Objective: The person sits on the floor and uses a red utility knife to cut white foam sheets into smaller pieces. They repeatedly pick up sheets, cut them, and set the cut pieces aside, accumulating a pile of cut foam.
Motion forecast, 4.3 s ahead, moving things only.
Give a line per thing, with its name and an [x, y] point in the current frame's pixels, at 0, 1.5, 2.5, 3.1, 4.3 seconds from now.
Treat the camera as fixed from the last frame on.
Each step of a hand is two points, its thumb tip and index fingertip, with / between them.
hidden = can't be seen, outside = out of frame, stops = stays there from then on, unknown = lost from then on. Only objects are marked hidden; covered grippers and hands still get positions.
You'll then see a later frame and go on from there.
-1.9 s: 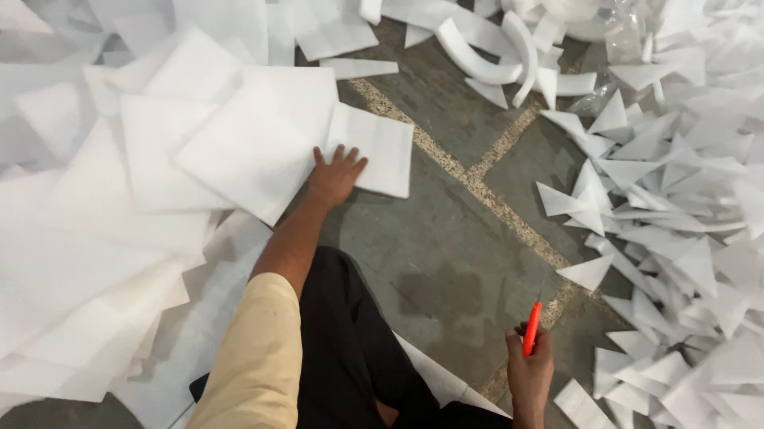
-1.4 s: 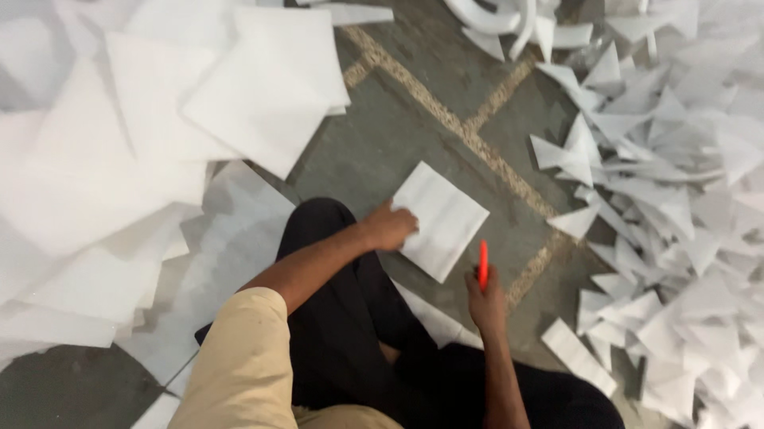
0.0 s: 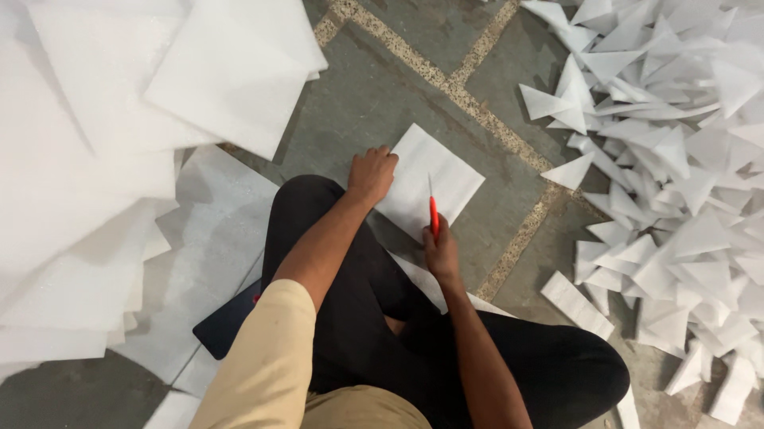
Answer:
red utility knife: [433, 212] [432, 206] [430, 149] [439, 257] [428, 212]
left hand: [389, 170]/[390, 166] [395, 206]/[403, 164] [404, 181]/[410, 154] [406, 198]/[406, 186] [408, 209]/[412, 159]
right hand: [427, 231]/[435, 214] [428, 226]/[436, 207] [432, 174]/[433, 148] [440, 287]/[446, 256] [430, 240]/[433, 212]

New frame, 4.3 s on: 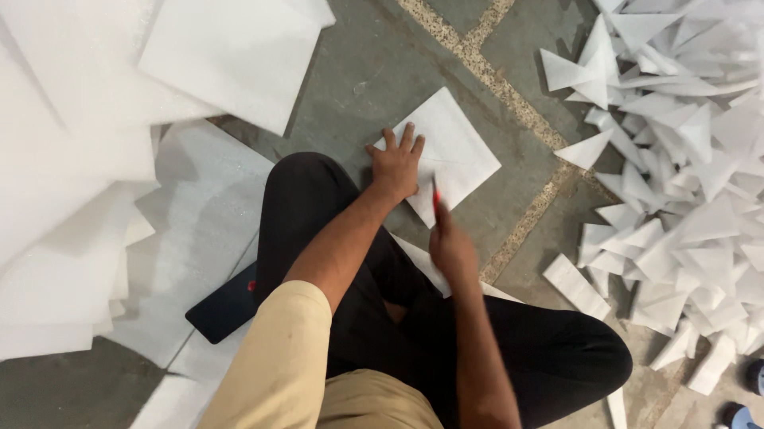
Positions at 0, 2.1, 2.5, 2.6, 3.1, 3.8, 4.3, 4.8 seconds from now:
red utility knife: [436, 198] hidden [428, 234] [431, 235] [450, 193] [453, 154] [473, 240] [490, 215]
white foam sheet: [437, 157] [439, 158] [436, 159] [432, 154] [442, 169] [444, 172] [450, 175] [444, 202]
left hand: [414, 192]/[422, 137] [410, 177]/[410, 161] [410, 166]/[415, 145] [412, 163]/[418, 142] [417, 200]/[430, 148] [416, 196]/[431, 152] [421, 192]/[438, 165] [430, 191]/[418, 160]

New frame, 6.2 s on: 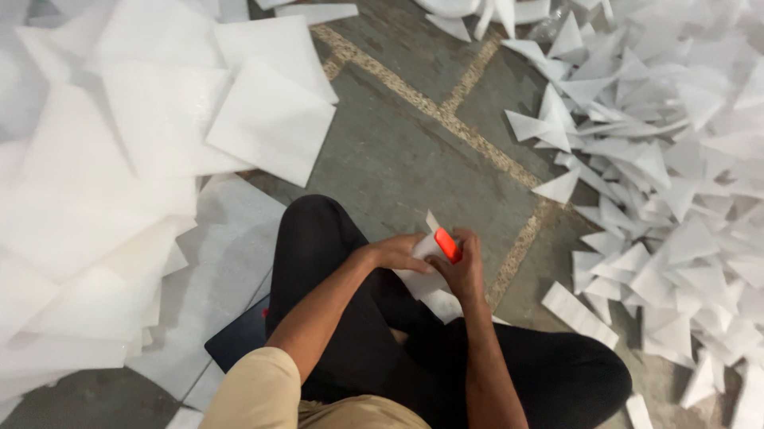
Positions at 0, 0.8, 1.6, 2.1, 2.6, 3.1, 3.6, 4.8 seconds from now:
red utility knife: [445, 243] [464, 258] hidden hidden [484, 240] [420, 204] [413, 145] [418, 199]
white foam sheet: [421, 265] [431, 293] hidden hidden hidden hidden hidden hidden
white foam sheet: [271, 122] [271, 122] [271, 122] [328, 114] [426, 168] [408, 183] [412, 186] [417, 187]
left hand: [425, 263]/[430, 244] [451, 288]/[452, 264] [411, 141]/[414, 95] [276, 138]/[264, 110] [380, 162]/[372, 147] [390, 209]/[394, 165] [396, 187]/[399, 165] [394, 198]/[397, 166]
right hand: [427, 259]/[447, 237] [461, 264]/[473, 258] [544, 233]/[541, 231] unknown

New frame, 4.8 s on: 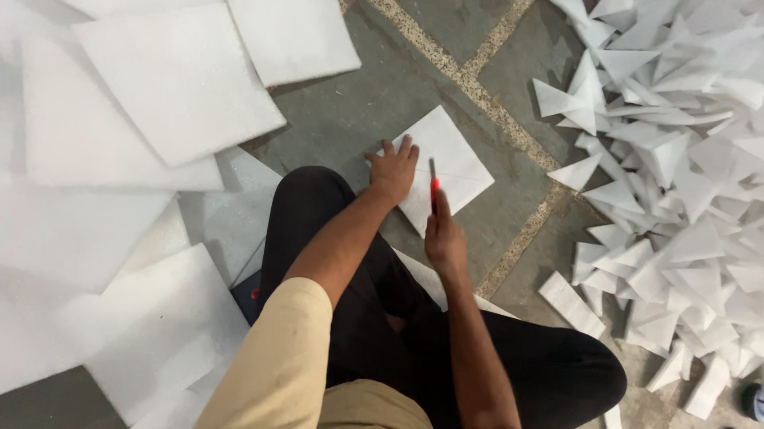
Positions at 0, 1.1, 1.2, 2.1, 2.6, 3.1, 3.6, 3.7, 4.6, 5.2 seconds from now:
red utility knife: [434, 188] [425, 270] [431, 254] [435, 163] [431, 261] [439, 162] [435, 186] [436, 216] [451, 218] [460, 218]
white foam sheet: [432, 172] [432, 166] [435, 167] [430, 168] [435, 168] [431, 170] [430, 169] [436, 168] [424, 214] [426, 216]
left hand: [405, 179]/[412, 144] [408, 186]/[411, 150] [413, 197]/[407, 161] [403, 186]/[415, 149] [410, 186]/[409, 176] [408, 198]/[420, 152] [406, 188]/[421, 149] [408, 188]/[423, 148] [405, 197]/[393, 168] [439, 225]/[427, 202]
right hand: [432, 216]/[443, 186] [430, 298]/[434, 267] [430, 281]/[438, 251] [433, 189]/[440, 164] [428, 294]/[437, 262] [434, 190]/[444, 162] [433, 209]/[439, 181] [434, 242]/[440, 212] [443, 203]/[450, 209] [440, 187]/[443, 200]

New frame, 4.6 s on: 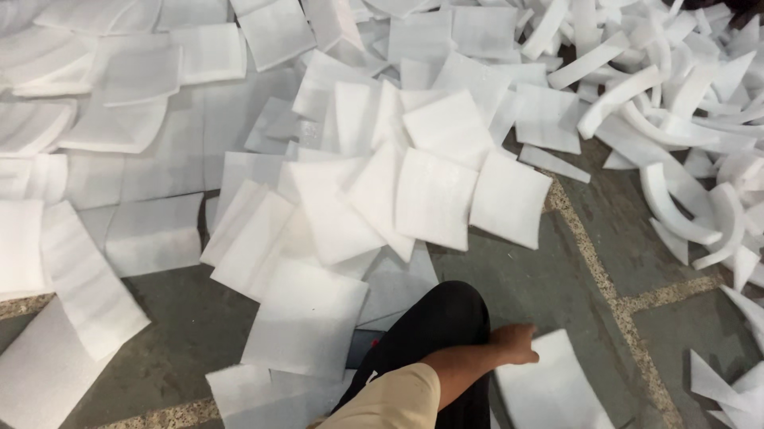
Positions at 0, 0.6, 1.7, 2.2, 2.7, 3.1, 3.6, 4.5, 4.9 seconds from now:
red utility knife: [579, 404] [589, 412] outside outside outside outside outside outside outside
white foam sheet: [552, 385] [555, 386] outside [544, 358] outside hidden hidden hidden hidden
white foam sheet: [510, 199] [510, 199] [510, 199] [510, 199] [510, 199] [510, 199] [511, 207] outside outside
left hand: [536, 361]/[531, 333] [567, 401]/[556, 377] outside/[556, 419] [552, 374]/[543, 338] outside outside [491, 235]/[507, 215] [606, 372]/[611, 344] outside/[600, 428]
right hand: [574, 385]/[579, 397] [575, 369]/[574, 384] outside/[582, 422] outside outside outside outside outside outside

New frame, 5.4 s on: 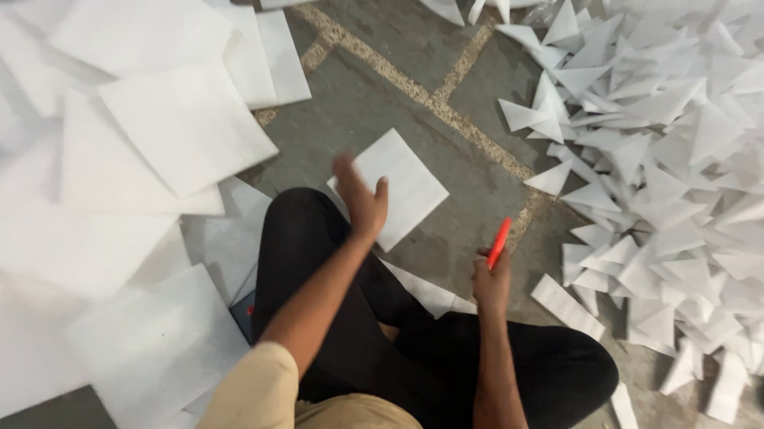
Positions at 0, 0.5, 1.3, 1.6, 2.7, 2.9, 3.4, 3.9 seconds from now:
red utility knife: [499, 243] [412, 195] [399, 159] [409, 254] [406, 138] [409, 165] [418, 252] [409, 160]
white foam sheet: [389, 188] [393, 183] [398, 184] [397, 182] [406, 179] stops
left hand: [386, 182]/[348, 159] [374, 209]/[382, 159] [381, 201]/[385, 160] [380, 209]/[384, 158] [387, 190]/[390, 162] [387, 191]/[390, 160] [398, 211]/[389, 176] [396, 212]/[391, 165]
right hand: [479, 259]/[491, 243] [412, 223]/[420, 192] [403, 180]/[401, 158] [417, 277]/[416, 251] [408, 158]/[409, 135] [412, 186]/[412, 165] [421, 279]/[426, 251] [411, 184]/[416, 158]

